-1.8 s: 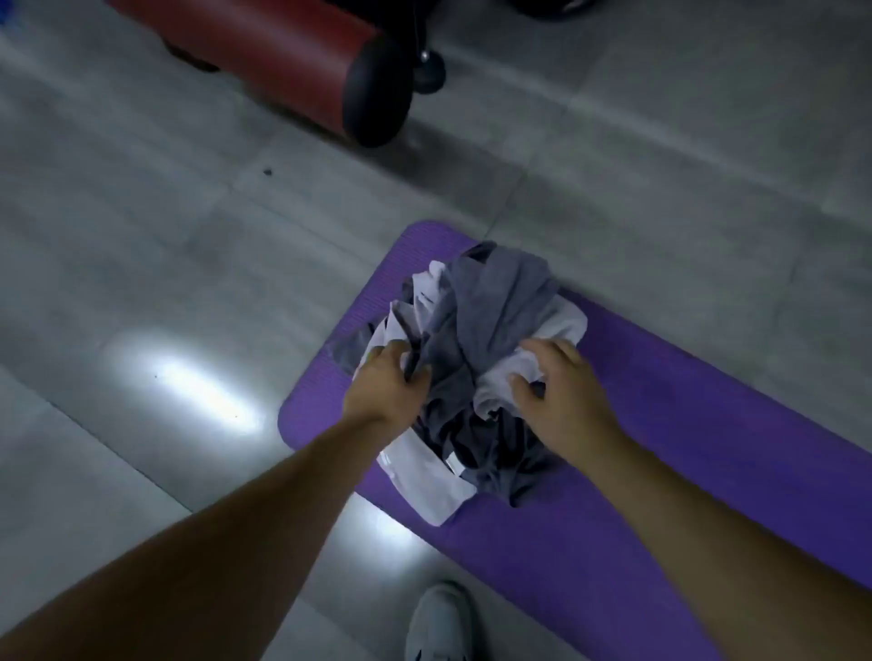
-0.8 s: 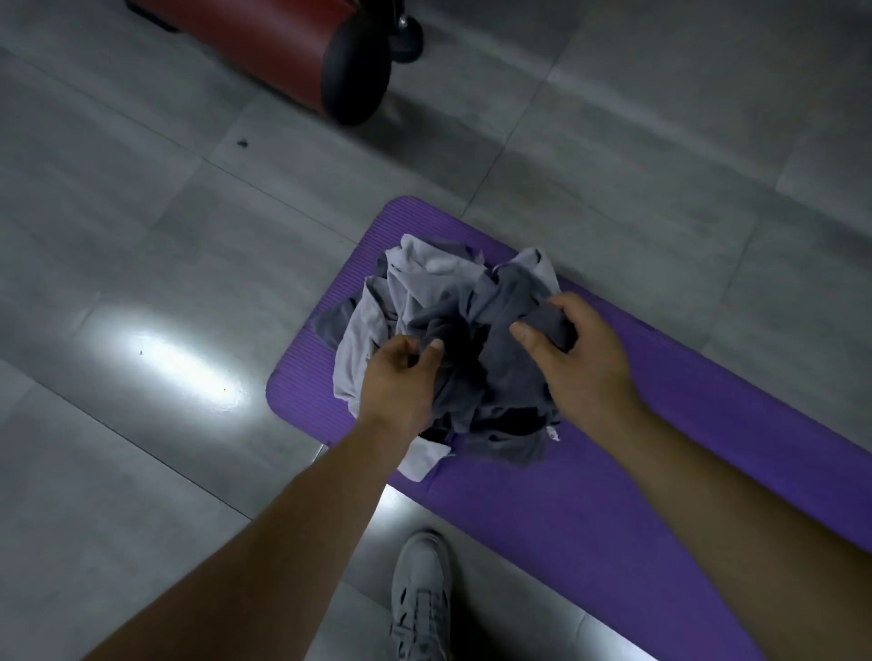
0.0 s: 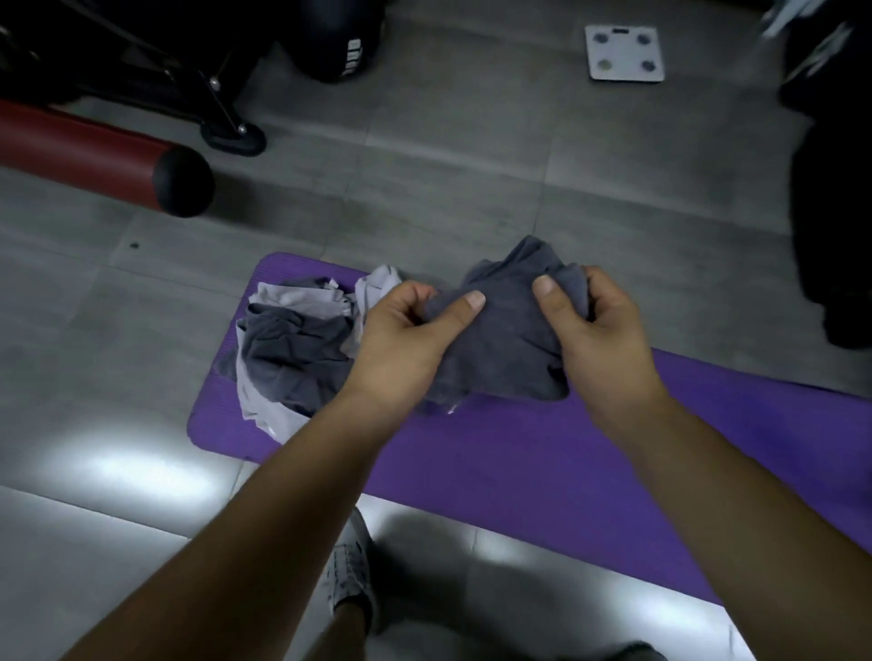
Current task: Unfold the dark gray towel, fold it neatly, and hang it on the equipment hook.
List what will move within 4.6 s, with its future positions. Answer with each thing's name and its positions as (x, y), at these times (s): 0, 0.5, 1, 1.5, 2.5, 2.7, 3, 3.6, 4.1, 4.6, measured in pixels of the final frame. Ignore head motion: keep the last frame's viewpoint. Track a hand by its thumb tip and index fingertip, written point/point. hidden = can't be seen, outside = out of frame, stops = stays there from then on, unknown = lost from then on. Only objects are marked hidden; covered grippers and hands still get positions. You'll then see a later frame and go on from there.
dark gray towel with white logo: (504, 331) (796, 458) (631, 465) (619, 467) (665, 491) (677, 498) (677, 502) (661, 492) (660, 496) (668, 489)
left hand: (476, 296)/(448, 322) (784, 421)/(752, 426) (650, 458)/(642, 451) (654, 470)/(648, 462) (710, 446)/(687, 428) (724, 454)/(714, 423) (727, 472)/(710, 467) (692, 448)/(687, 439) (704, 471)/(693, 463) (699, 456)/(688, 454)
right hand: (541, 279)/(554, 305) (853, 426)/(869, 450) (707, 473)/(711, 483) (686, 455)/(694, 448) (718, 468)/(711, 465) (738, 483)/(729, 472) (742, 481)/(730, 457) (737, 466)/(723, 458) (703, 453)/(682, 451) (714, 445)/(708, 445)

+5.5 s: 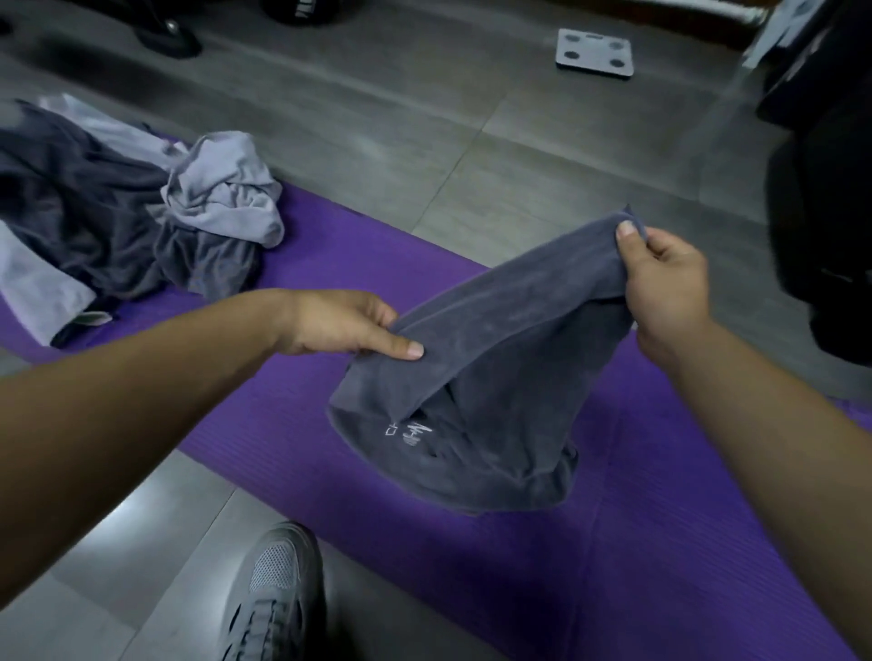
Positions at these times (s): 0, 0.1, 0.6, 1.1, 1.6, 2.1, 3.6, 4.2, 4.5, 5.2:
dark gray towel with white logo: (490, 375) (481, 380) (415, 381) (374, 366) (358, 363) (368, 371) (418, 359) (493, 398) (519, 405) (581, 426)
left hand: (416, 357)/(411, 364) (395, 392)/(400, 382) (277, 383)/(279, 385) (197, 359)/(207, 370) (276, 352)/(274, 345) (431, 326)/(443, 311) (457, 305)/(459, 306) (603, 410)/(608, 395) (613, 376)/(611, 376) (636, 377)/(629, 378)
right hand: (622, 224)/(606, 243) (602, 226)/(591, 246) (478, 256)/(479, 265) (367, 226)/(368, 234) (398, 281)/(408, 281) (437, 342)/(441, 339) (527, 379)/(538, 397) (628, 399)/(621, 401) (660, 447)/(665, 456) (829, 477)/(797, 471)

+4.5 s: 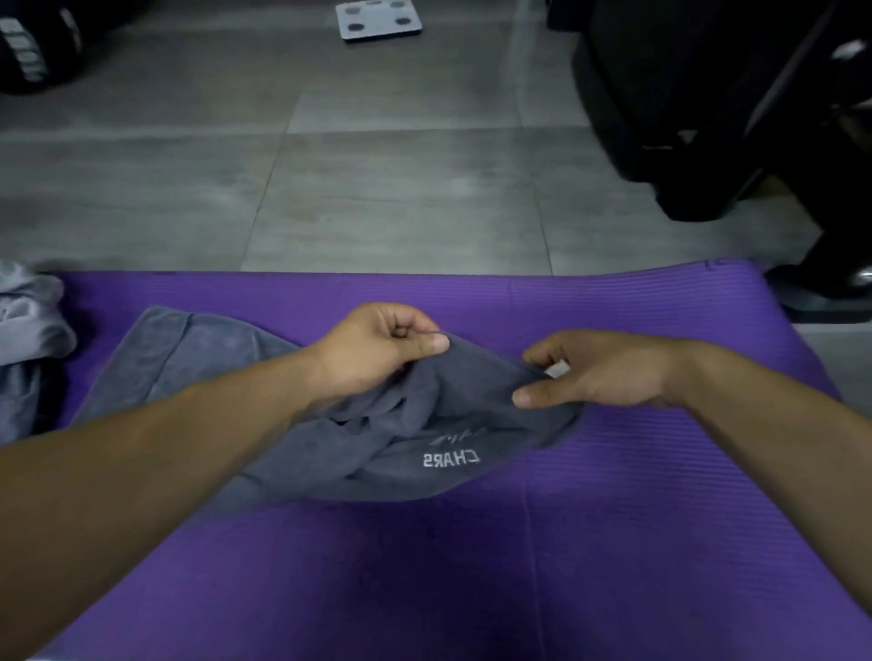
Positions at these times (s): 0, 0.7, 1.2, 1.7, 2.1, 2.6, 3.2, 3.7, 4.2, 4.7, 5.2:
dark gray towel with white logo: (347, 429) (449, 410) (467, 416) (436, 418) (464, 436) (480, 443) (444, 444) (433, 444) (337, 447) (253, 455) (211, 445)
left hand: (445, 345)/(442, 347) (487, 330)/(478, 335) (526, 340)/(518, 319) (527, 423)/(506, 389) (542, 438)/(514, 398) (556, 466)/(525, 414) (505, 417)/(475, 373) (442, 379)/(425, 330) (145, 486)/(121, 496) (30, 548)/(13, 569) outside
right hand: (510, 404)/(526, 409) (690, 351)/(664, 356) (663, 320)/(672, 310) (640, 452)/(660, 484) (738, 481)/(733, 498) (763, 522)/(772, 537) (619, 442)/(620, 407) (550, 355)/(571, 334) (301, 379)/(310, 365) (158, 342)/(173, 326) (129, 336)/(145, 329)

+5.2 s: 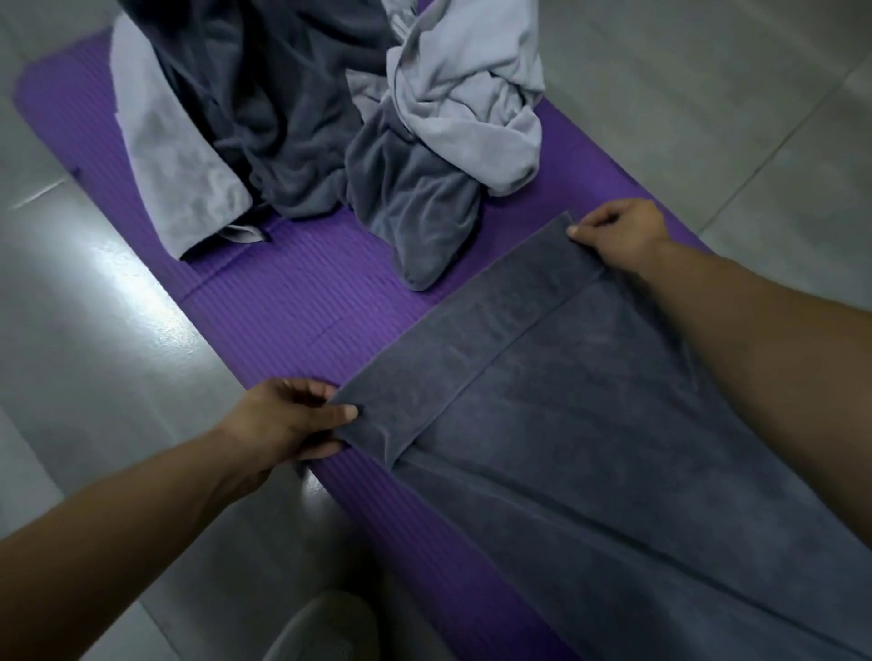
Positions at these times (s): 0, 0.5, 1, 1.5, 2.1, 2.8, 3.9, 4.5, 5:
dark gray towel with white logo: (620, 470) (626, 450) (693, 536) outside outside outside outside outside outside
left hand: (357, 416)/(348, 409) (353, 389)/(343, 386) (433, 475)/(429, 457) outside outside outside/(628, 621) (567, 582)/(570, 598) outside outside
right hand: (566, 229)/(578, 231) (592, 174)/(603, 192) (677, 202)/(681, 202) outside outside outside (825, 377)/(825, 392) outside outside

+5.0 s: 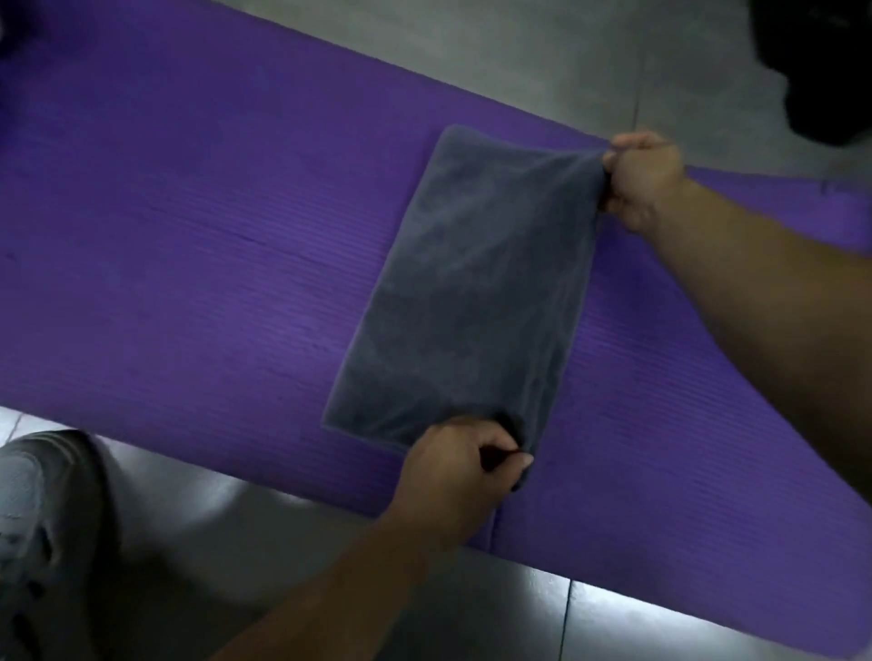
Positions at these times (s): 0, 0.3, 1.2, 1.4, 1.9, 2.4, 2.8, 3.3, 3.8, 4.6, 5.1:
dark gray towel with white logo: (470, 293) (474, 301) (474, 322) (467, 325) (427, 308) (328, 249) (399, 256) (405, 263) (406, 259) (408, 272) (454, 230)
left hand: (531, 453)/(514, 451) (541, 469)/(520, 471) (362, 379)/(330, 360) (369, 392)/(335, 394) (308, 363)/(297, 380) (217, 320)/(210, 327) (387, 409)/(383, 405) (387, 378)/(376, 320) (399, 398)/(370, 332) (402, 238)/(393, 240) (439, 158)/(422, 156)
right hand: (605, 171)/(610, 150) (611, 199)/(600, 191) (474, 171)/(482, 154) (447, 151)/(465, 119) (427, 131)/(441, 110) (327, 22)/(356, 42) (480, 136)/(480, 117) (396, 208)/(393, 173) (399, 162)/(419, 119) (447, 254)/(456, 227) (511, 180)/(551, 123)

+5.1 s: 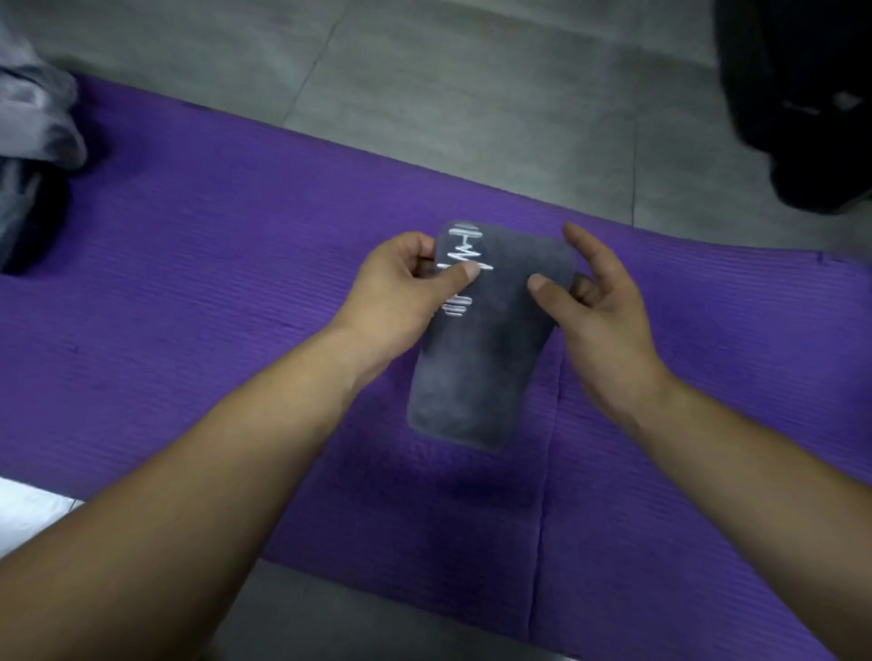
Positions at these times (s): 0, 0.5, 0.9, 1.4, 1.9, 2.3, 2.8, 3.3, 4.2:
dark gray towel with white logo: (484, 327) (505, 367) (458, 375) (455, 350) (464, 332) (461, 331) (471, 339) hidden hidden
left hand: (471, 270)/(454, 265) (490, 360)/(468, 315) (448, 289)/(415, 292) (448, 308)/(435, 322) (454, 275)/(439, 277) (457, 285)/(422, 270) (479, 287)/(463, 281) unknown
right hand: (534, 285)/(565, 233) (548, 355)/(545, 314) (490, 302)/(484, 310) (486, 310)/(504, 293) (485, 290)/(515, 255) (481, 302)/(507, 265) (495, 307)/(528, 275) unknown

